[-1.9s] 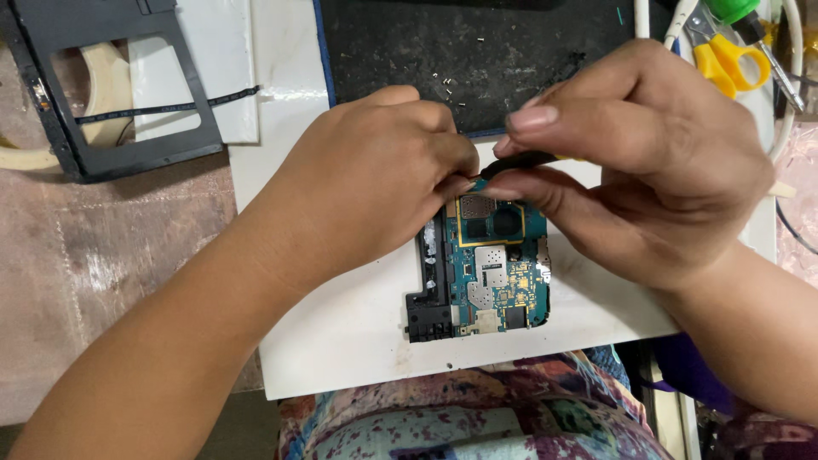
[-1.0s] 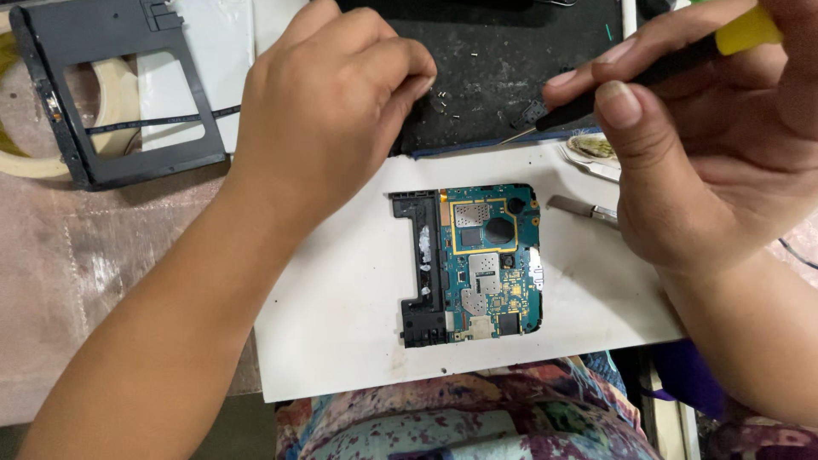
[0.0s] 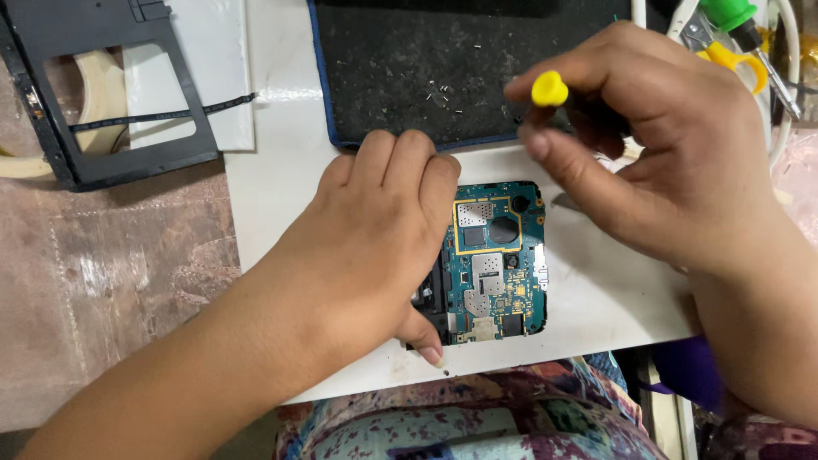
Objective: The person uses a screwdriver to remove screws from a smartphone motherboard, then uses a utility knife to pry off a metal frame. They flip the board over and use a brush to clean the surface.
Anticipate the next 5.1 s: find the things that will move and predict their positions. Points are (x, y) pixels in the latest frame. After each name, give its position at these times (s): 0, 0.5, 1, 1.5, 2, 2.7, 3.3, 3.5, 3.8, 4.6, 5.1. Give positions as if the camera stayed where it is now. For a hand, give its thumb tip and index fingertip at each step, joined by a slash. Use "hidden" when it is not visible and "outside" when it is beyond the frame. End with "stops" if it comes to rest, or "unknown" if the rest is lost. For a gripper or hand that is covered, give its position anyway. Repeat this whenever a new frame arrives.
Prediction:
black screwdriver with yellow cap: (547, 100) (545, 160) outside (515, 278) (487, 287) (501, 270) (575, 135) (552, 153) (626, 126) (791, 210) (803, 177)
teal smartphone motherboard: (497, 261) (497, 261) (496, 259) (505, 277) (505, 277) (505, 277) (505, 277) (505, 277) (505, 277) (502, 262) (500, 261)
black plastic phone midframe: (435, 284) (435, 284) (437, 288) (438, 303) (438, 303) (438, 303) (438, 303) (438, 303) (438, 303) (432, 287) (429, 289)
small orange flex cable: (447, 214) (447, 214) (447, 214) (447, 214) (447, 214) (454, 206) (486, 152) (474, 166) hidden hidden hidden
small silver metal bracket: (541, 267) (541, 267) (544, 263) hidden hidden hidden (547, 287) (547, 287) (547, 287) (543, 278) (542, 276)
left hand: (430, 360)/(440, 183) (438, 287)/(425, 181) (446, 281)/(419, 187) (437, 286)/(431, 190) (440, 284)/(432, 185) (443, 294)/(435, 186) (444, 293)/(438, 177) (444, 293)/(441, 178) (449, 294)/(479, 158) (448, 271)/(405, 190) (456, 283)/(438, 206)
right hand: (542, 136)/(534, 99) (546, 179)/(523, 145) (743, 215)/(738, 182) (515, 260)/(479, 226) (507, 265)/(465, 231) (492, 232)/(476, 208) (518, 148)/(516, 131) (517, 159)/(497, 136) (584, 103)/(564, 79) (700, 161)/(710, 136) (692, 139)/(703, 94)

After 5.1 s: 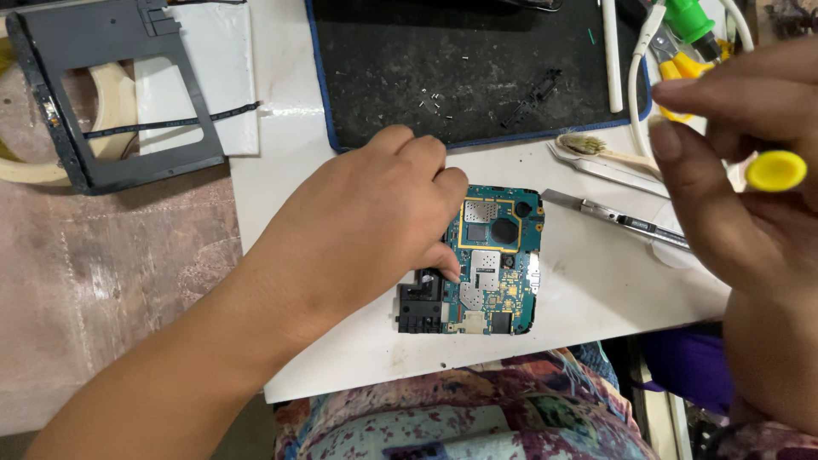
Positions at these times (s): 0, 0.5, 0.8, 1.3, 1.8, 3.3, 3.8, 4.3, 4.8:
black screwdriver with yellow cap: (769, 172) (708, 135) (699, 152) (578, 188) (571, 194) hidden (676, 333) (637, 324) (627, 297)
black plastic phone midframe: (426, 289) (425, 312) (430, 282) (433, 277) (435, 275) (529, 320) stops
small silver metal bracket: (533, 272) (532, 278) (533, 279) (538, 277) (539, 274) (537, 263) (542, 262) (545, 261) (549, 264)
left hand: (451, 281)/(432, 208) (446, 330)/(447, 212) (436, 332)/(442, 195) (421, 349)/(434, 191) (424, 344)/(436, 186) (481, 366)/(517, 182) (484, 351)/(514, 186) (490, 351)/(520, 182) (492, 345)/(530, 186)
right hand: (668, 140)/(676, 98) (666, 118)/(654, 97) (664, 132)/(647, 125) (580, 186)/(557, 172) (567, 194)/(540, 171) (712, 249)/(706, 222) (672, 328)/(673, 315) (652, 334)/(647, 316) (591, 324)/(580, 291)

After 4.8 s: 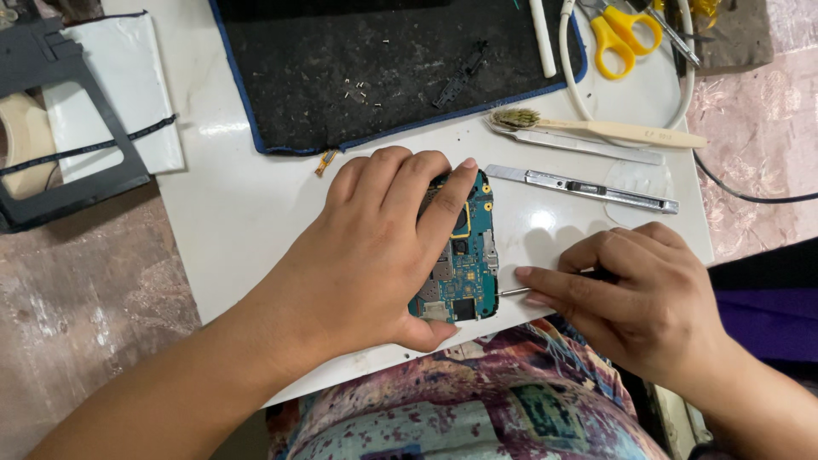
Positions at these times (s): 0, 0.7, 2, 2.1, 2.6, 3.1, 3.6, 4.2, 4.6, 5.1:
black screwdriver with yellow cap: (582, 275) (609, 265) (576, 267) (576, 263) (583, 260) (550, 276) (556, 281) (553, 275) (539, 276) (572, 284)
black plastic phone midframe: (489, 307) (513, 292) (497, 288) (497, 288) (504, 291) (482, 285) (490, 282) (484, 281) (477, 281) (491, 273)
small silver metal bracket: (489, 250) (502, 235) (490, 234) (489, 234) (496, 236) (474, 241) (479, 238) (475, 242) (466, 239) (483, 244)
left hand: (446, 338)/(459, 171) (465, 335)/(463, 151) (456, 326)/(454, 156) (457, 329)/(456, 157) (461, 331)/(463, 147) (472, 332)/(451, 150) (481, 321)/(451, 147) (472, 327)/(452, 147) (466, 316)/(459, 153) (495, 333)/(474, 142)
right hand: (550, 305)/(531, 274) (572, 281)/(548, 258) (548, 296)/(526, 260) (547, 294)/(525, 261) (546, 295)/(522, 267) (546, 304)/(497, 278) (551, 316)/(514, 270) (549, 304)/(497, 277) (537, 308)/(489, 278) (551, 326)/(512, 286)

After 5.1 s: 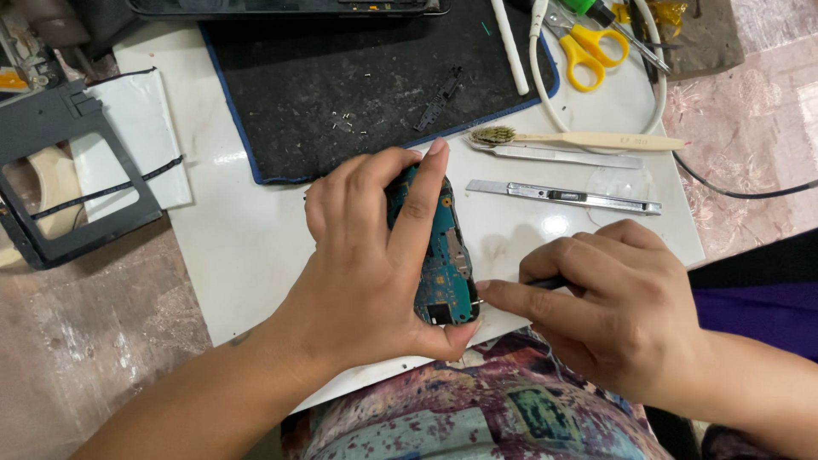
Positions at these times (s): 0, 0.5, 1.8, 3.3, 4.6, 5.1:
black screwdriver with yellow cap: (550, 284) (550, 304) (548, 268) (573, 250) (596, 251) (635, 245)
teal smartphone motherboard: (437, 253) (436, 255) (435, 249) (430, 246) (360, 226) (313, 207)
black plastic phone midframe: (469, 279) (475, 279) (476, 273) (474, 266) (456, 232) (475, 221)
small silver metal bracket: (458, 252) (460, 261) hidden (460, 87) stops
left hand: (483, 337)/(438, 159) (492, 357)/(436, 157) (479, 335)/(439, 145) (483, 349)/(416, 147) (425, 362)/(312, 88) (255, 374)/(242, 47)
right hand: (536, 327)/(490, 290) (522, 351)/(499, 298) (536, 291)/(521, 247) (499, 292)/(473, 219) (534, 266)/(503, 243) (575, 252)/(543, 228)

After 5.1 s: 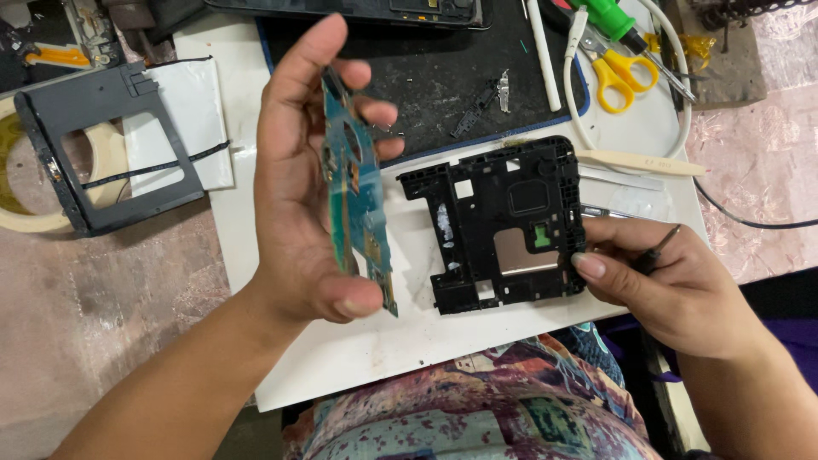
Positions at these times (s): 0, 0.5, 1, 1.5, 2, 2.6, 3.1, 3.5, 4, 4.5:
black screwdriver with yellow cap: (648, 259) (635, 154) (621, 46) (630, 219) (601, 240) (649, 239) (576, 43) (530, 96) (512, 137) (505, 143)
teal smartphone motherboard: (357, 194) (472, 179) (467, 242) (419, 251) (421, 259) (421, 259) (449, 259) (443, 262) (443, 265) (451, 271)
black plastic phone midframe: (496, 227) (639, 41) (535, 41) (505, 82) stops
left hand: (346, 299)/(330, 42) (435, 186)/(417, 137) (456, 305)/(433, 312) (378, 327)/(383, 307) outside/(453, 447) (412, 291)/(445, 269) (417, 359)/(437, 178) (422, 334)/(436, 180) (440, 334)/(418, 209) (432, 314)/(434, 224)
right hand: (591, 262)/(561, 239) (690, 79)/(677, 51) (589, 69)/(614, 36) (597, 221)/(588, 166) (589, 244)/(592, 219) (638, 245)/(647, 222) (562, 102)/(563, 66) (518, 111)/(521, 89) (507, 145)/(506, 123) (531, 126)/(533, 107)

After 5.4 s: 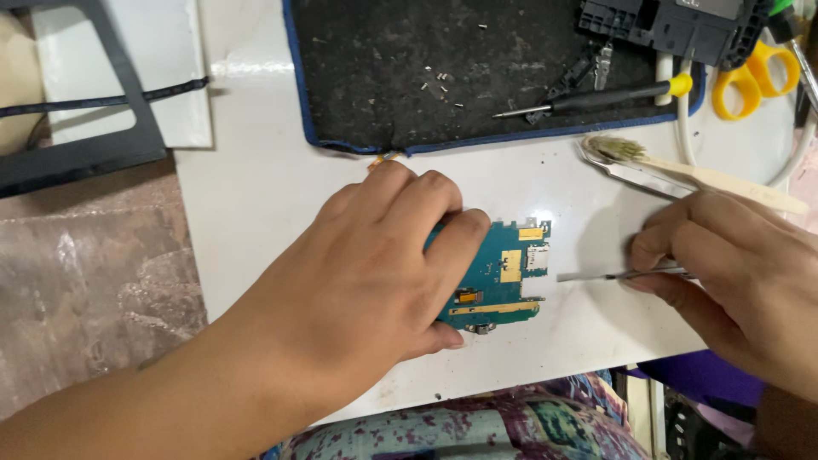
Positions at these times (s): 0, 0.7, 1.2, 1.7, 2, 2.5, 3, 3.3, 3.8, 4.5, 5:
teal smartphone motherboard: (473, 271) (454, 273) (436, 268) stops
silver utility knife: (652, 272) (634, 226) (614, 227) (615, 224) (614, 225) (613, 226) (612, 224) (612, 223) (621, 221) (631, 219) (629, 216)
left hand: (451, 352)/(474, 230) (472, 355)/(481, 259) (467, 314)/(469, 244) (469, 318)/(470, 243) (469, 317)/(471, 243) (468, 318)/(471, 241) (471, 317)/(470, 240) (471, 317)/(468, 239) (472, 326)/(473, 242) (465, 354)/(474, 251) (466, 351)/(473, 248)
right hand: (643, 287)/(650, 262) (558, 233)/(548, 204) (551, 239)/(534, 219) (548, 233)/(530, 214) (549, 234)/(530, 215) (551, 233)/(530, 214) (550, 228)/(528, 208) (549, 228)/(527, 209) (549, 235)/(527, 215) (569, 247)/(530, 219) (559, 242)/(529, 217)

